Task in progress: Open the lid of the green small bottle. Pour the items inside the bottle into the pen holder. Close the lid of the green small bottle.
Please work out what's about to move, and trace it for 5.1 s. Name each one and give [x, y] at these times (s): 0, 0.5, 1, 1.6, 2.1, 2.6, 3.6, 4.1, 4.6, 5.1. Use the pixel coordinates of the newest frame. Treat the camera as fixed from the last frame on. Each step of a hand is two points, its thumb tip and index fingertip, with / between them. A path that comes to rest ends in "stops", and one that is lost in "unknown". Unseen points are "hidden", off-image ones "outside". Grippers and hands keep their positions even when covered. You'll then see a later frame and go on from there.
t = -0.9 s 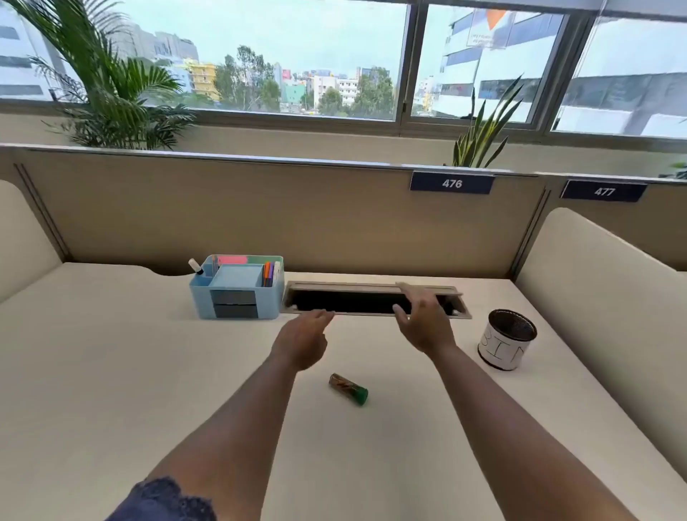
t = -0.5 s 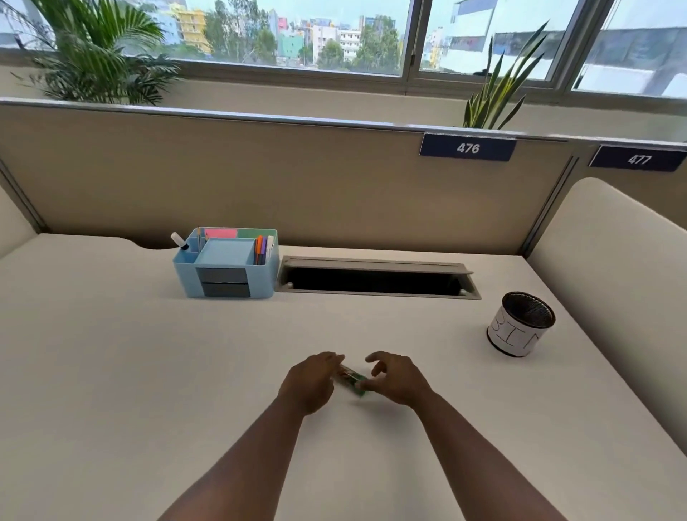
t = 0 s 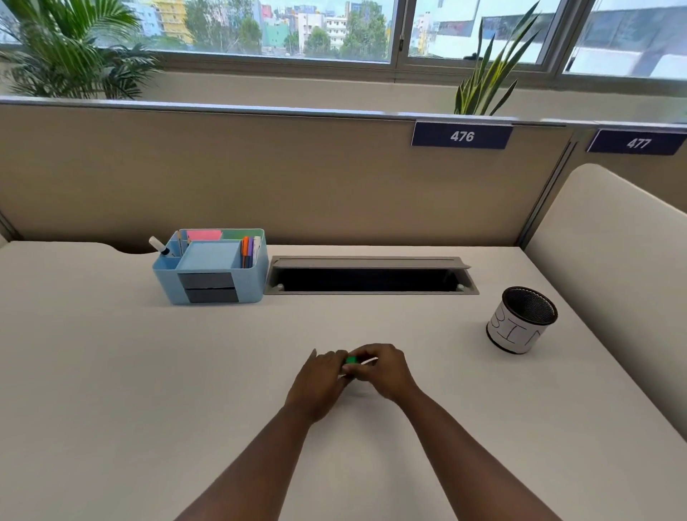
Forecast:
small clear bottle: [343, 367] [350, 362] [347, 351] [365, 355] [428, 334] [539, 299] [565, 302] [401, 314] [363, 322] [370, 326]
green bottle cap: [352, 360] [357, 351] [390, 357] [406, 376] [406, 377] [406, 377] [406, 377] [406, 377] [401, 374] [404, 320]
left hand: [352, 369]/[349, 358] [360, 361]/[347, 362] [349, 358]/[349, 353] [367, 367]/[362, 349] [422, 336]/[408, 317] [375, 371]/[367, 345] [376, 368]/[366, 338] [396, 317]/[391, 316] [363, 317]/[358, 316] [373, 322]/[369, 316]
right hand: [345, 370]/[349, 362] [352, 358]/[353, 353] [384, 369]/[382, 352] [400, 381]/[408, 366] [423, 356]/[422, 343] [535, 310]/[542, 300] [566, 311]/[576, 298] [404, 330]/[401, 327] [402, 374]/[391, 360] [395, 306]/[393, 305]

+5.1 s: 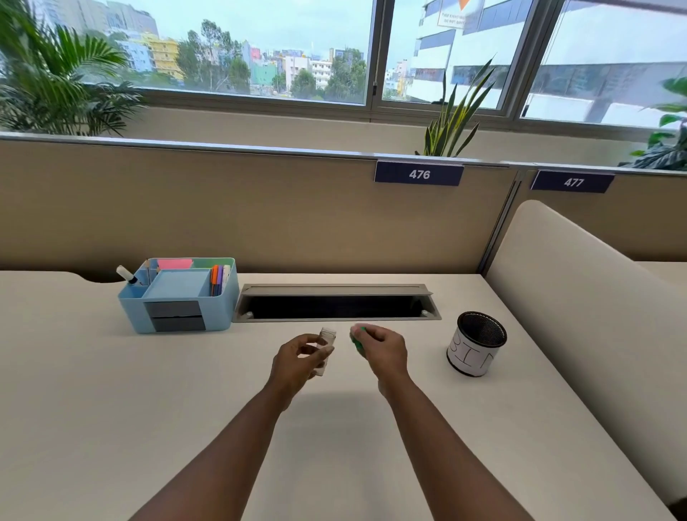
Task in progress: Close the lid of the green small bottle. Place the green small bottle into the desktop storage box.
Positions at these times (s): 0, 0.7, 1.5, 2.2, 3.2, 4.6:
small clear bottle: [324, 350] [327, 351] [321, 362] [328, 357] [209, 313] hidden
green bottle cap: [359, 344] [335, 330] [335, 350] [344, 344] [223, 307] [127, 292]
left hand: [332, 347]/[327, 341] [333, 353]/[336, 347] [334, 366]/[332, 352] [340, 358]/[340, 349] [123, 344]/[108, 308] [116, 325]/[124, 290]
right hand: [352, 331]/[350, 330] [338, 331]/[334, 318] [331, 350]/[340, 352] [340, 339]/[338, 329] [220, 319]/[224, 297] [138, 299]/[134, 283]

